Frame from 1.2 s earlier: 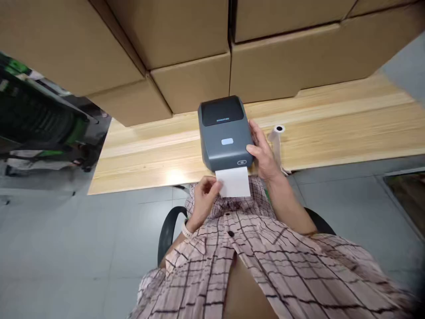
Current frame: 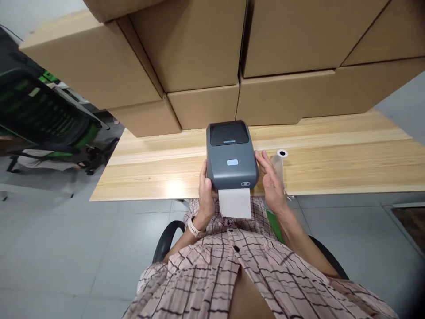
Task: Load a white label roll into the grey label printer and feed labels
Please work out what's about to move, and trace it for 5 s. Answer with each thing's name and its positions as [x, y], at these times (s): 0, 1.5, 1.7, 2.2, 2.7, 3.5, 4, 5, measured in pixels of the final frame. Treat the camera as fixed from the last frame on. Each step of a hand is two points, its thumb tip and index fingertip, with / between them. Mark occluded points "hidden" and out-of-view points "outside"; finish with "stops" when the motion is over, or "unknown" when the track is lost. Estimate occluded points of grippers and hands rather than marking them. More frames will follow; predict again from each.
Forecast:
grey label printer: [231, 156] [229, 129] [229, 128] [228, 131] [229, 132] [228, 130] stops
large white label roll: [235, 203] [235, 203] [226, 149] [245, 136] [262, 126] [261, 130] stops
small white label roll: [280, 159] [280, 159] [280, 159] [280, 159] [280, 159] [302, 150] [222, 161] [224, 158]
left hand: [206, 177]/[205, 159] [212, 156]/[210, 146] [211, 156]/[212, 146] [211, 157]/[215, 150] [211, 157]/[214, 148] [211, 156]/[214, 146] [211, 155]/[213, 147] [215, 153]/[209, 139]
right hand: [262, 176]/[256, 154] [230, 116]/[224, 106] [225, 154]/[218, 140] [251, 152]/[225, 116] [257, 133]/[256, 105] [294, 159]/[280, 149] [224, 161]/[214, 154] [231, 190]/[226, 176]

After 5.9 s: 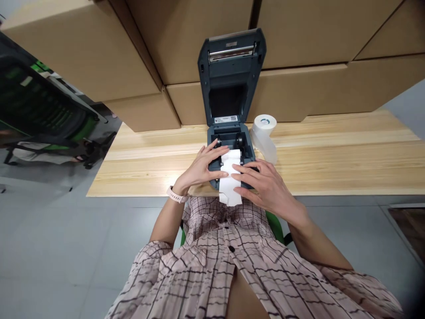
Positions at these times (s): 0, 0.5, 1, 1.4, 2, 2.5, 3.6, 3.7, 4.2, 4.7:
grey label printer: [230, 126] [230, 126] [230, 126] [230, 126] [231, 123] [233, 149] [232, 152] [232, 153] [230, 152] [234, 145]
small white label roll: [230, 158] [231, 157] [231, 157] [231, 156] [232, 156] [234, 187] [230, 159] stops
left hand: [231, 176]/[232, 152] [233, 174]/[232, 150] [243, 181]/[242, 164] [245, 184]/[242, 167] [244, 208]/[250, 185] [239, 219]/[249, 209] [234, 190]/[202, 166] [236, 190]/[204, 165] [235, 188]/[210, 165] [235, 188]/[208, 164]
right hand: [235, 188]/[230, 177] [253, 152]/[244, 150] [219, 139]/[212, 136] [218, 142]/[214, 141] outside [247, 164]/[231, 153] [248, 179]/[236, 160] [248, 178]/[234, 162] [237, 167]/[228, 164] [257, 174]/[275, 137]

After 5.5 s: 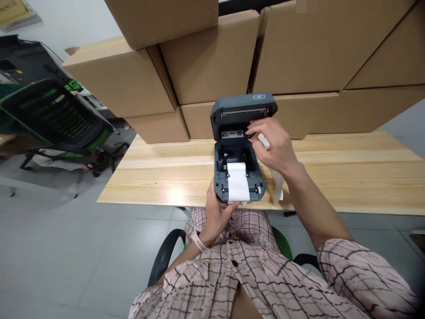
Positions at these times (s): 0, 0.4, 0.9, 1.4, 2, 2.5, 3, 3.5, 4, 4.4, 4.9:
grey label printer: [238, 146] [237, 139] [237, 139] [236, 140] [237, 140] [236, 141] [235, 134] [236, 138] stops
large white label roll: [264, 141] [264, 141] [264, 141] [264, 141] [264, 141] [267, 142] [234, 155] [232, 161] [233, 159] stops
small white label roll: [236, 168] [236, 168] [236, 168] [276, 166] [297, 163] [295, 170] stops
left hand: [240, 200]/[216, 174] [237, 198]/[217, 175] [216, 175]/[204, 159] [221, 167]/[222, 144] [221, 165]/[217, 144] [220, 167]/[216, 143] [221, 164]/[214, 145] [222, 163]/[217, 146] [223, 164]/[219, 148] [221, 162]/[217, 149] [243, 188]/[247, 178]
right hand: [254, 138]/[245, 136] [250, 122]/[241, 121] [232, 168]/[224, 167] [277, 173]/[257, 159] [295, 167]/[288, 156] [264, 152]/[258, 140] [240, 167]/[230, 152] [231, 171]/[225, 155] [231, 219]/[224, 188] [230, 214]/[223, 190] [241, 213]/[234, 204]

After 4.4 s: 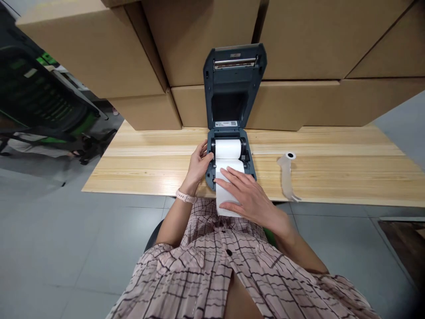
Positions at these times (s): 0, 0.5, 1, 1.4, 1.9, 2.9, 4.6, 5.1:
grey label printer: [230, 127] [230, 128] [231, 126] [230, 155] [231, 155] [230, 155] [232, 131] [231, 128]
large white label roll: [228, 149] [228, 150] [228, 151] [232, 201] [232, 201] [232, 204] [228, 150] [228, 150]
left hand: [214, 152]/[210, 138] [234, 179]/[239, 169] [226, 208]/[238, 199] [211, 213]/[223, 211] [222, 170]/[212, 151] [229, 206]/[223, 216] [204, 129]/[204, 116] [214, 155]/[209, 139]
right hand: [220, 205]/[214, 181] [230, 205]/[225, 195] [281, 29]/[242, 51] [246, 160]/[231, 150] [243, 172]/[262, 147] [239, 173]/[231, 164] [265, 112]/[274, 75] [245, 95]/[266, 52]

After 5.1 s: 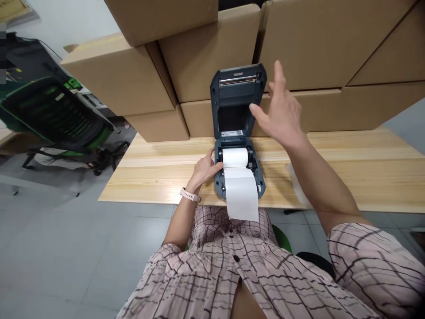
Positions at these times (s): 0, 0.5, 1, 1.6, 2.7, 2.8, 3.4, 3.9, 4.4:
large white label roll: [235, 158] [233, 158] [286, 132] [269, 143] stops
small white label roll: [291, 171] [291, 171] [291, 171] [291, 171] [234, 168] stops
right hand: [249, 107]/[267, 70] [232, 168]/[223, 148] [281, 146]/[268, 115] [297, 149]/[292, 135] [234, 171]/[225, 157] [235, 173]/[230, 164] [234, 186]/[233, 177] [234, 187]/[229, 178] [230, 190]/[229, 178]

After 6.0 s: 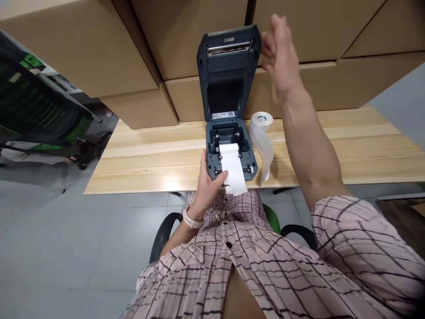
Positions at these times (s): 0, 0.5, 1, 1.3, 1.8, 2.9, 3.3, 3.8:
grey label printer: [228, 121] [230, 146] [231, 145] [231, 146] [230, 148] [227, 122] [228, 115] [228, 118]
small white label roll: [229, 152] [237, 187] [237, 187] [237, 186] [236, 188] [229, 150] stops
left hand: [227, 169]/[204, 147] [206, 167]/[188, 142] [226, 165]/[202, 141] [228, 185]/[232, 191] [228, 183]/[227, 198] [218, 146]/[210, 132] [219, 145]/[210, 131] [215, 148]/[207, 126]
right hand: [260, 44]/[250, 9] [251, 153]/[236, 141] [246, 160]/[234, 143] [246, 160]/[236, 143] [236, 161]/[228, 157] [245, 24]/[248, 5] [229, 122]/[224, 124] [225, 150]/[219, 147]

